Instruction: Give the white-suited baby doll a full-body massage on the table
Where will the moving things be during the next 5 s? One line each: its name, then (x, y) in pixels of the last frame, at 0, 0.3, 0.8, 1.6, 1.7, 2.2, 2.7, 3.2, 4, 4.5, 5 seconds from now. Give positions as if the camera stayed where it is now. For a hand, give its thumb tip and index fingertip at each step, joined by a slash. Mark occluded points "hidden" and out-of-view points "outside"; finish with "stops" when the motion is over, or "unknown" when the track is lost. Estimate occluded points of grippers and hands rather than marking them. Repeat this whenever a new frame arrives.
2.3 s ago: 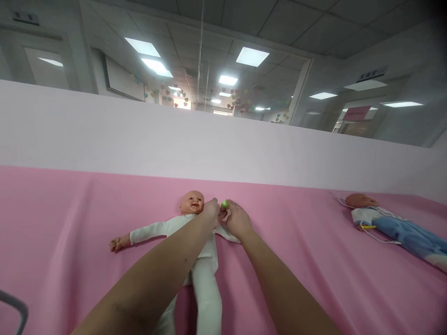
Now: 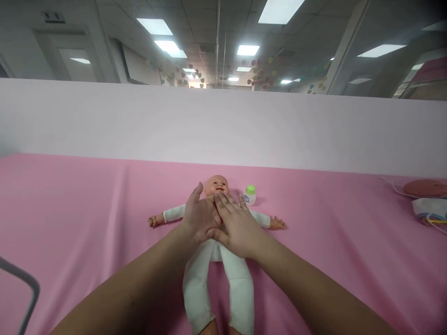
left hand: (203, 184)/(230, 190) (186, 177)/(215, 183) unknown
right hand: (206, 232)/(212, 196) (192, 261)/(197, 208) (209, 231)/(214, 196) (225, 284)/(212, 237) (219, 274)/(211, 229) (225, 225)/(231, 204) (229, 229)/(233, 206) (231, 229)/(235, 209) (213, 226)/(216, 205) (230, 211)/(229, 211) (231, 214)/(227, 209)

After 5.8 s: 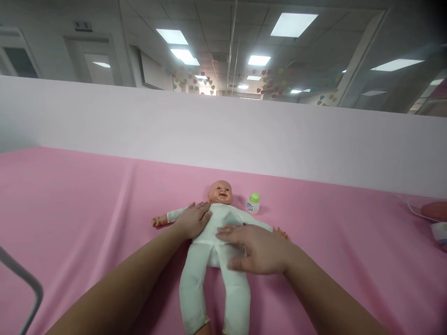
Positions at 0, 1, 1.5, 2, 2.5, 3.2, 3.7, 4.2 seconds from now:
left hand: (212, 213)/(212, 205) (215, 218)/(213, 207) (226, 279)/(241, 238) (212, 213)/(215, 206) (208, 216)/(211, 208) (194, 221)/(198, 208) (167, 222)/(168, 218) (168, 212)/(165, 205)
right hand: (228, 267)/(216, 235) (232, 223)/(231, 215) (234, 224)/(233, 218) (235, 230)/(241, 230) (203, 272)/(204, 227) (244, 227)/(247, 217) (278, 235)/(276, 240) (273, 228)/(274, 225)

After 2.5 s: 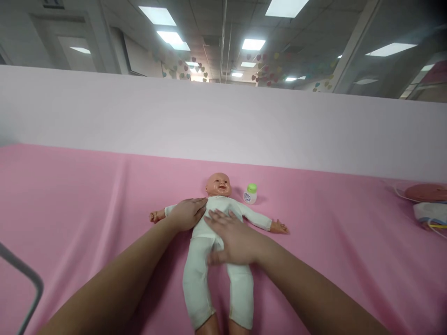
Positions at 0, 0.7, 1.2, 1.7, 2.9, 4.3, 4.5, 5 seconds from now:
left hand: (206, 209)/(209, 201) (192, 215)/(195, 202) (165, 218)/(165, 213) (165, 207)/(161, 200) (161, 207)/(163, 202) (163, 203)/(163, 204) (164, 208)/(163, 203) (167, 207)/(162, 206)
right hand: (204, 264)/(202, 220) (242, 218)/(245, 208) (275, 223)/(273, 228) (270, 217)/(271, 214) (273, 212)/(271, 210) (275, 207)/(272, 212) (273, 210)/(271, 208) (272, 210)/(272, 211)

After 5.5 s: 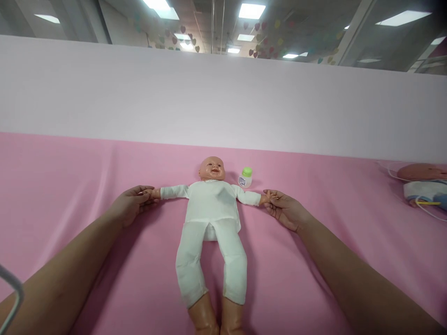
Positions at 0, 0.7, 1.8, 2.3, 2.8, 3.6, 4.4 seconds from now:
right hand: (268, 198)/(267, 192) (266, 196)/(266, 194) (264, 197)/(267, 200) (268, 191)/(267, 191) (266, 201)/(269, 195) (225, 208)/(213, 206) (263, 185)/(268, 186)

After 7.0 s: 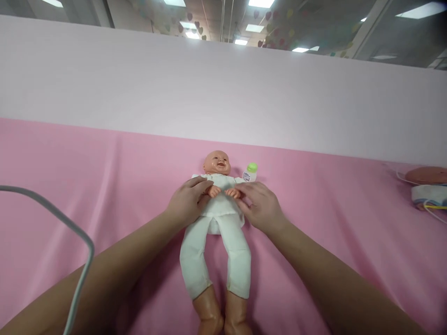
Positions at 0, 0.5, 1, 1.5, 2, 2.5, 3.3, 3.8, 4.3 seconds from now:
left hand: (209, 193)/(214, 184) (193, 176)/(194, 174) unknown
right hand: (238, 196)/(234, 190) (260, 179)/(265, 172) (270, 182)/(277, 182) (235, 202)/(229, 195) (240, 193)/(238, 188) (267, 178)/(267, 180) (234, 206)/(223, 199) (249, 185)/(254, 176) (263, 184)/(268, 184)

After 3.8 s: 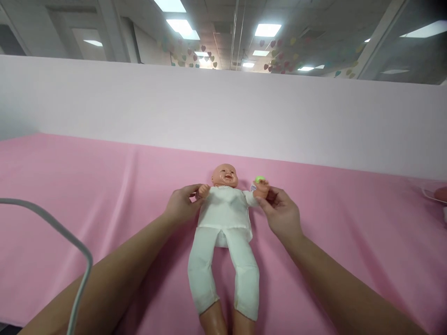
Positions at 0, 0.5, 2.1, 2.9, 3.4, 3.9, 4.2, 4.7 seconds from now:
left hand: (204, 199)/(207, 191) (184, 186)/(181, 186) (187, 183)/(184, 183) (216, 205)/(223, 197) (200, 187)/(199, 185) (177, 185)/(171, 183) (175, 187)/(169, 188) (170, 187)/(163, 187)
right hand: (257, 197)/(262, 189) (271, 197)/(277, 198) unknown

